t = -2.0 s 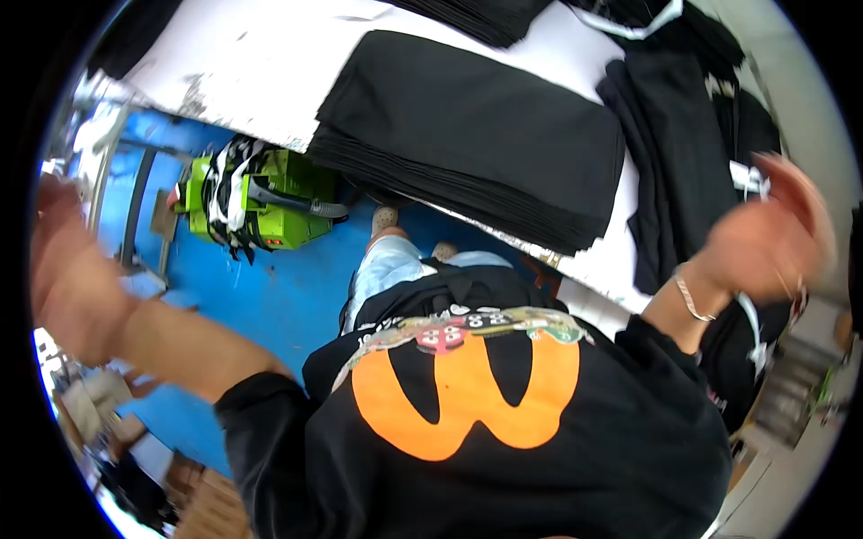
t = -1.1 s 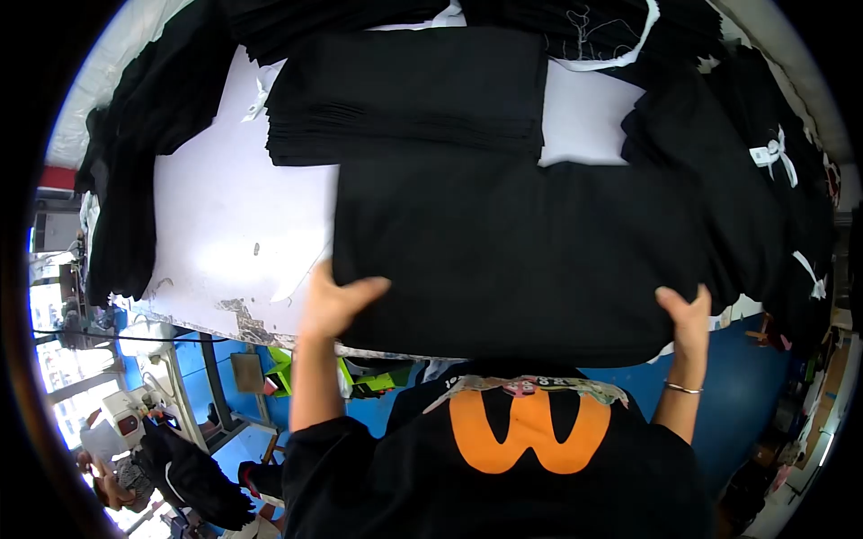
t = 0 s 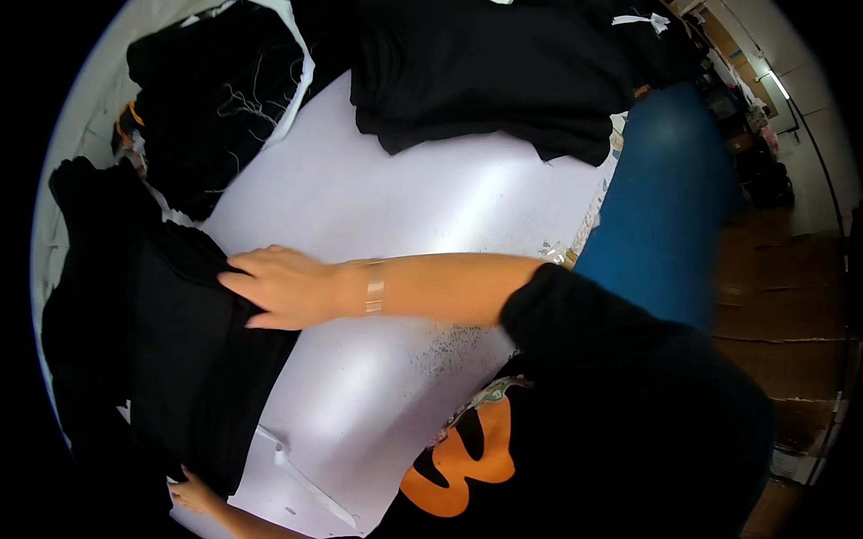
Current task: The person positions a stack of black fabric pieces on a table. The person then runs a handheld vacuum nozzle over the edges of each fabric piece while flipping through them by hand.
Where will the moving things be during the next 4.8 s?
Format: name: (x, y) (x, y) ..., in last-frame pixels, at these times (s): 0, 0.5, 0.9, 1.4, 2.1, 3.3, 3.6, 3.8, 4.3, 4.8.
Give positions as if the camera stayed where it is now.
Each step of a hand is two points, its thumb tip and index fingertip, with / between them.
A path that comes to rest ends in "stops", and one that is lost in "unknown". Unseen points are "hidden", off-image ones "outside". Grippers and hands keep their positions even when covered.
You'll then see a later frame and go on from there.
stack of black fabric pieces: (205, 350) (245, 442) stops
stack of black fabric pieces: (492, 67) (494, 63) (489, 66) (466, 312) (474, 352) (459, 338) (434, 338) (453, 348) stops
left hand: (176, 467)/(167, 482) (381, 448)/(372, 444) (484, 348)/(471, 340) (408, 457)/(404, 422) (420, 451)/(390, 470) (450, 392)/(426, 383) (482, 415)/(468, 413) (513, 476)/(505, 477) (457, 454)/(460, 451) (425, 447)/(426, 437)
right hand: (254, 325)/(227, 282) (499, 96)/(496, 62) (511, 71)/(492, 55) (534, 383)/(503, 360) (551, 250)/(558, 213) (439, 233)/(455, 213) (391, 223)/(395, 222) (409, 229)/(421, 223) (595, 174)/(591, 196) (681, 253)/(675, 271)

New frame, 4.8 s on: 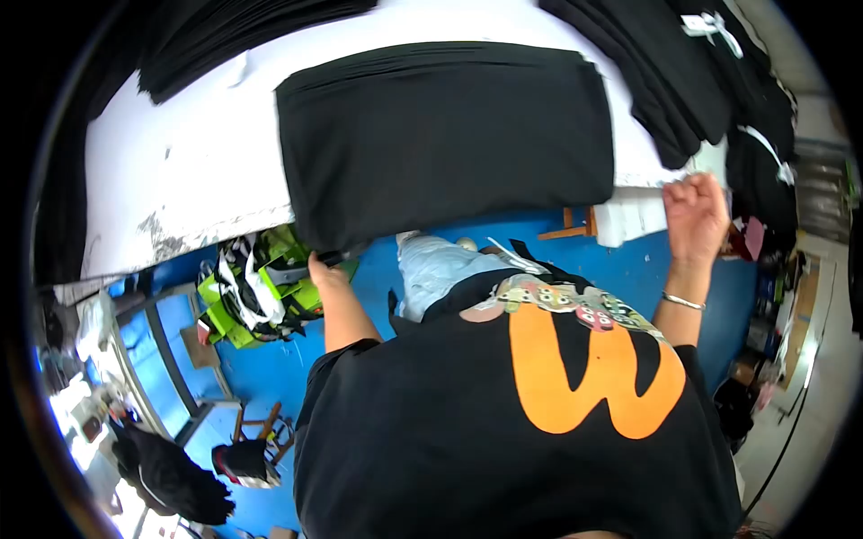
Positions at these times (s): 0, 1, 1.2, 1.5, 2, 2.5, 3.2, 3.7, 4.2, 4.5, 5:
stack of black fabric pieces: (445, 141) (445, 141) (445, 141) (433, 164) (434, 155) (451, 156) (448, 153) (484, 130) (479, 129) (463, 131) (434, 144)
dark gray vacuum nozzle with hose: (293, 274) (619, 99) (670, 120) (525, 80) (545, 61) (616, 88) (509, 48) (707, 117) (727, 189) (744, 187) (679, 149)
left hand: (310, 251)/(320, 247) (541, 121)/(527, 99) (423, 82)/(406, 59) (424, 105)/(415, 79) (419, 107)/(415, 82) (443, 93)/(417, 69) (439, 89)/(417, 68) (457, 80)/(418, 51) (507, 91)/(490, 53) (497, 85)/(483, 47) (482, 86)/(461, 52)
right hand: (711, 176)/(699, 184) (586, 181)/(596, 170) (651, 193)/(644, 192) (520, 111)/(546, 129) (545, 97)/(564, 120) (608, 139)/(607, 129) (513, 86)/(532, 110) (622, 170)/(621, 176) (639, 186)/(611, 190) (653, 174)/(627, 179) (604, 178)/(588, 182)

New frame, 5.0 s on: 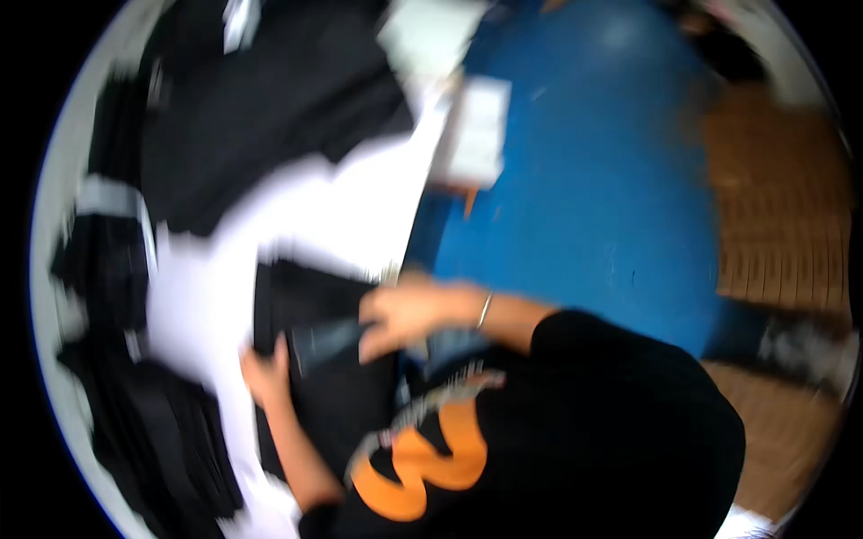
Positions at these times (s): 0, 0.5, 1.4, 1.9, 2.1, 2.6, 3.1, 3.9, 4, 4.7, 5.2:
stack of black fabric pieces: (324, 377) (314, 351) (345, 390) (340, 383) (340, 385) (340, 379) (335, 376) (336, 376) (335, 372) (339, 360) (331, 360)
dark gray vacuum nozzle with hose: (330, 344) (345, 317) (361, 275) (331, 263) (361, 255) (329, 262) (340, 252) (357, 275) (341, 240) (314, 251) (339, 239)
left hand: (280, 337)/(249, 340) (297, 265)/(301, 251) (393, 318)/(362, 305) (421, 304)/(395, 278) (414, 312)/(398, 287) (317, 300)/(305, 304) (310, 298)/(300, 305) (326, 311)/(315, 306) (328, 294)/(314, 291) (328, 292)/(315, 294) (326, 293)/(306, 292)
right hand: (368, 358)/(379, 326) (372, 320)/(385, 304) (373, 296)/(380, 268) (347, 286)/(355, 254) (384, 273)/(396, 244) (346, 287)/(362, 258) (369, 284)/(378, 260) (387, 296)/(390, 264) (360, 265)/(376, 242) (337, 261)/(336, 241) (363, 246)/(379, 247)

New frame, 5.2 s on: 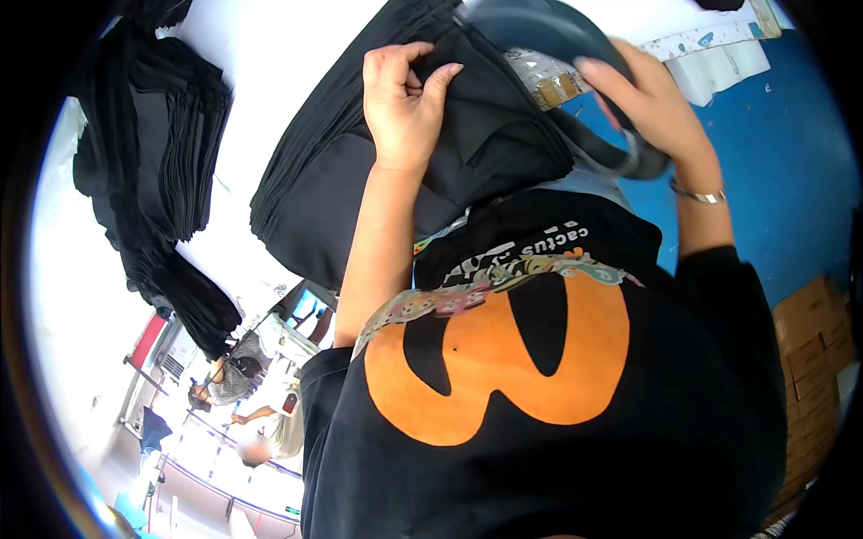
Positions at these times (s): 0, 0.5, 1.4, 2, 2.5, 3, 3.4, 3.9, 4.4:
dark gray vacuum nozzle with hose: (542, 27) (531, 54) (505, 11) (535, 44) (497, 11) (528, 37) (528, 45) (475, 15) (474, 24)
left hand: (454, 69)/(429, 51) (419, 80)/(410, 65) (423, 108)/(423, 93) (427, 110)/(407, 122) (441, 77)/(422, 73) (421, 56)/(401, 54) (417, 107)/(415, 103) (425, 64)/(379, 45) (418, 54)/(367, 35)
right hand: (578, 65)/(579, 77) (574, 85)/(577, 94) (520, 32)/(524, 18) (569, 77)/(565, 62) (531, 17)/(546, 45) (571, 60)/(574, 82) (556, 65)/(568, 82) (483, 35)/(506, 16) (486, 62)/(528, 43)

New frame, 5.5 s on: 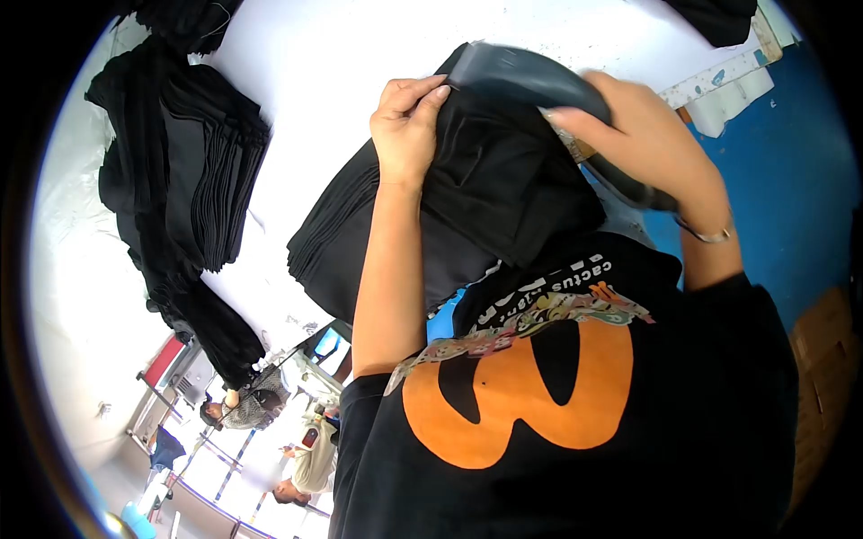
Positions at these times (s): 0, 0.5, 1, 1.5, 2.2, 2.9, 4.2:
stack of black fabric pieces: (438, 195) (444, 196) (438, 200) (439, 196) (447, 193) (458, 181) (443, 192)
dark gray vacuum nozzle with hose: (526, 78) (549, 84) (489, 66) (561, 92) (546, 67) (520, 43) (543, 65)
left hand: (446, 92)/(441, 82) (430, 93)/(436, 84) (431, 118)/(430, 100) (469, 102)/(446, 87) (445, 108)/(452, 104) (451, 76)/(440, 68) (460, 79)/(450, 76)
right hand: (558, 115)/(581, 108) (581, 117)/(600, 113) (523, 94)/(551, 91) (589, 119)/(606, 119) (577, 93)/(588, 112) (556, 53)/(576, 82) (572, 87)/(590, 114)

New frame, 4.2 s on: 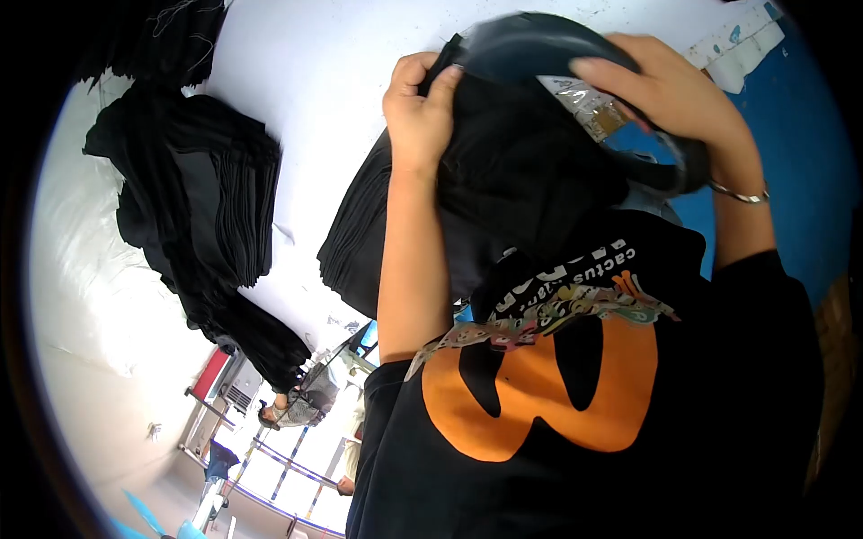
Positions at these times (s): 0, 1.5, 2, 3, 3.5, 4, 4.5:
stack of black fabric pieces: (458, 189) (460, 188) (457, 190) (457, 189) (452, 195) (437, 208) (443, 212)
dark gray vacuum nozzle with hose: (539, 44) (548, 35) (469, 44) (555, 56) (440, 33) (511, 66) (508, 47)
left hand: (456, 70)/(446, 68) (442, 59)/(438, 54) (437, 66)/(445, 58) (429, 95)/(405, 98) (420, 69)/(417, 58) (414, 105)/(426, 114) (426, 82)/(419, 72)
right hand: (574, 66)/(599, 91) (583, 56)/(604, 80) (506, 60)/(536, 81) (592, 86)/(606, 89) (487, 47)/(542, 71) (544, 85)/(586, 104) (540, 78)/(578, 80)

